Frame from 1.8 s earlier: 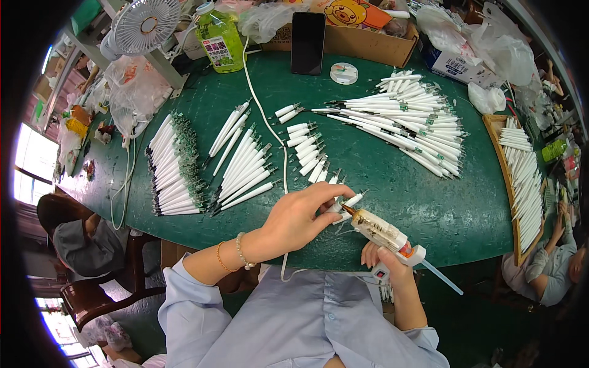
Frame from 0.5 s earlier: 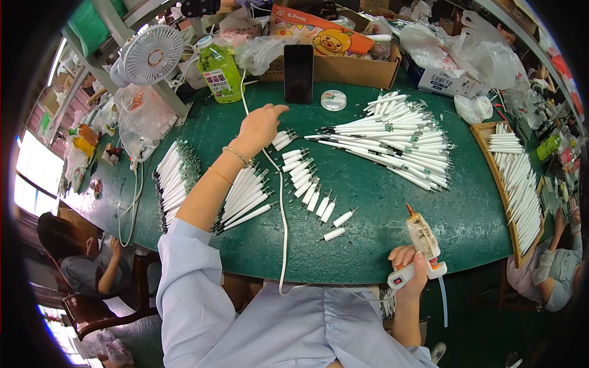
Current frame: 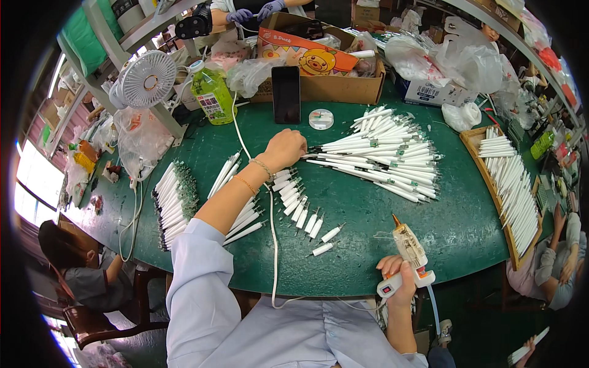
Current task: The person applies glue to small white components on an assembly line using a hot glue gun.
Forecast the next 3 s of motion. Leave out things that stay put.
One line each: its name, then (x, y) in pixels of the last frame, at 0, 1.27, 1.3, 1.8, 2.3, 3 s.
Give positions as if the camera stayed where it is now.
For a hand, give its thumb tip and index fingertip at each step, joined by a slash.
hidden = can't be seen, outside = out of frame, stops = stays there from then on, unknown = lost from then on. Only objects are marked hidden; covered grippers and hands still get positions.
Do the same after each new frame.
white hot glue gun: (410, 248) (411, 248) (409, 247) (331, 142) (327, 135) (334, 132)
short white component with metal tip: hidden (285, 154) (285, 154) (287, 156) (286, 156) (272, 141)
left hand: (299, 154)/(300, 153) (279, 159)/(275, 156) (279, 158)/(275, 156) (281, 161)/(277, 159) (282, 160)/(278, 158) (268, 147)/(266, 137)
right hand: (407, 262)/(392, 275) (405, 261)/(391, 272) (406, 261)/(392, 271) (329, 147)/(316, 151) (325, 142)/(312, 146) (334, 140)/(319, 145)

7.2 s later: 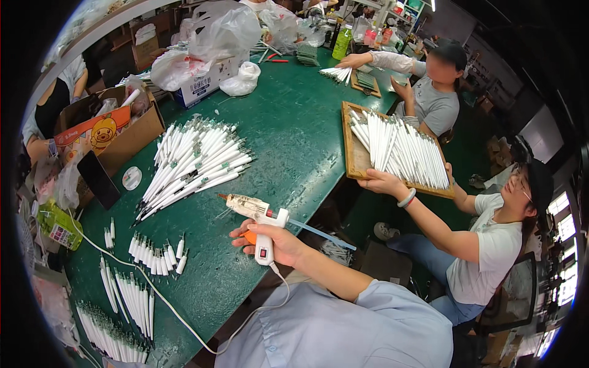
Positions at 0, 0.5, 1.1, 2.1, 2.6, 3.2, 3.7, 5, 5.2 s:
white hot glue gun: (253, 209) (257, 209) (263, 200) (264, 201) (241, 236) (233, 257) (233, 258) (239, 227) (253, 212)
long white pen with green circuit board: hidden hidden hidden (179, 175) (175, 286) (194, 290) (193, 290) (123, 297) hidden
right hand: (251, 225)/(243, 227) (255, 226)/(246, 227) (267, 219)/(262, 226) (266, 219)/(264, 228) (252, 244)/(262, 262) (244, 265)/(258, 277) (244, 267)/(250, 276) (250, 236)/(263, 253) (263, 220)/(272, 241)

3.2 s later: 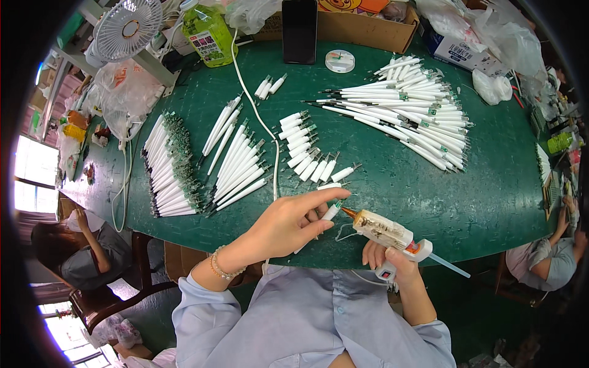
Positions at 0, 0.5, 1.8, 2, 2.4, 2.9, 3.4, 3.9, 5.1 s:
white hot glue gun: (385, 231) (383, 231) (416, 217) (434, 216) (437, 218) (425, 222) (381, 232) (377, 233) (417, 222)
long white pen with green circuit board: (324, 220) (324, 220) (233, 147) hidden hidden hidden hidden hidden hidden
long white pen with green circuit board: hidden hidden hidden hidden (392, 122) (344, 180) (314, 225) (313, 228) (235, 140)
left hand: (326, 228)/(343, 195) (325, 228)/(343, 195) (237, 151)/(246, 122) (259, 138)/(267, 116) (385, 134)/(385, 130) (345, 185)/(364, 140) (319, 228)/(336, 190) (318, 232)/(337, 199) (245, 157)/(259, 132)
right hand: (389, 250)/(380, 264) (385, 250)/(377, 257) (419, 235)/(405, 252) (436, 233)/(419, 249) (438, 235)/(419, 251) (429, 240)/(410, 255) (384, 255)/(371, 257) (380, 251)/(372, 262) (416, 240)/(402, 256)

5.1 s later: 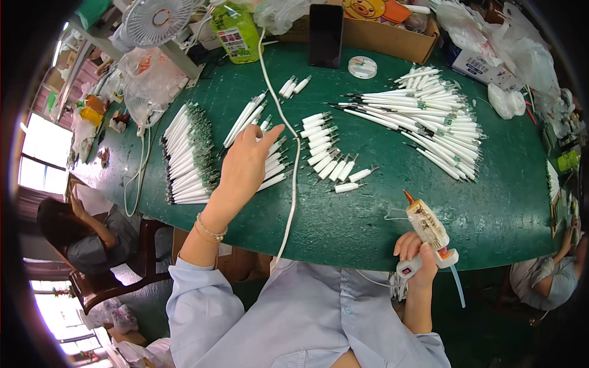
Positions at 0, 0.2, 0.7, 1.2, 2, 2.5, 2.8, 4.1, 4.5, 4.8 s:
white hot glue gun: (428, 226) (434, 226) (437, 226) (406, 231) (398, 230) (398, 229) (400, 224) (433, 224) (431, 224) (428, 224)
long white pen with green circuit board: hidden hidden (392, 108) (344, 205) (342, 215) (342, 213) (340, 210) hidden hidden hidden
bunch of short white components: (319, 141) (319, 141) (319, 141) (319, 141) (319, 141) (319, 141) (319, 141) (322, 133) (323, 130) (329, 129)
left hand: (267, 152)/(282, 128) (345, 137)/(358, 128) (385, 116)/(386, 110) (349, 206)/(363, 173) (344, 222)/(364, 190) (342, 221)/(362, 188) (334, 219)/(358, 184) (328, 160)/(313, 114) (329, 153)/(317, 106) (323, 145)/(327, 105)
right hand: (427, 243)/(412, 259) (431, 243)/(416, 258) (436, 244)/(417, 258) (410, 252)/(391, 262) (401, 249)/(390, 263) (399, 248)/(389, 263) (397, 243)/(388, 257) (434, 241)/(414, 257) (428, 241)/(411, 255) (427, 243)/(411, 254)

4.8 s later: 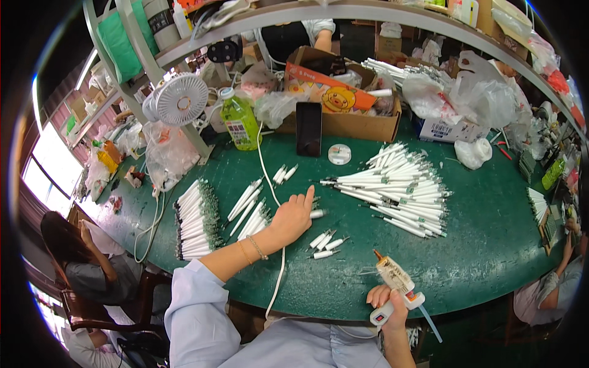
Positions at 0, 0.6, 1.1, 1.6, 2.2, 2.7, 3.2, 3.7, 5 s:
short white component with metal tip: (290, 173) (290, 173) (290, 173) (302, 181) hidden hidden hidden hidden hidden
bunch of short white components: (313, 208) (314, 206) (312, 212) (312, 212) (324, 216) (329, 218) (305, 183) (286, 166) (286, 166)
small bunch of short white components: (326, 244) (326, 244) (326, 244) (326, 244) (326, 244) (326, 244) (326, 244) (326, 244) (330, 224)
left hand: (307, 221)/(309, 188) (312, 212)/(316, 181) (303, 182)/(299, 161) (301, 185)/(297, 168) (335, 229)/(325, 196) (333, 225)/(338, 203) (310, 190)/(314, 173) (290, 155)/(280, 141) (324, 243)/(335, 234)

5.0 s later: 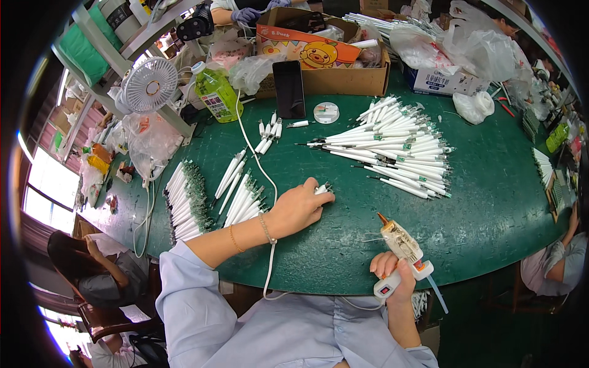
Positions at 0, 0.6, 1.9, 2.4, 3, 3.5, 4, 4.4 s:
white hot glue gun: (402, 243) (401, 244) (376, 259) (360, 262) (360, 261) (362, 260) (375, 251) (406, 248)
long white pen with green circuit board: hidden hidden (310, 250) (305, 253) (306, 252) (306, 252) (270, 208) hidden
small bunch of short white components: (321, 190) (268, 124) (259, 130) stops
left hand: (318, 211)/(329, 201) (270, 137)/(273, 119) (317, 252)/(325, 222) (311, 261)/(321, 233) (310, 259)/(322, 233) (311, 259)/(322, 232) (271, 214)/(278, 184) (241, 199)/(250, 179)
right hand: (404, 260)/(389, 276) (403, 260)/(388, 276) (375, 280)/(365, 284) (362, 277)/(357, 289) (361, 278)/(356, 281) (361, 278)/(355, 279) (371, 268)/(368, 285) (404, 263)/(394, 281)

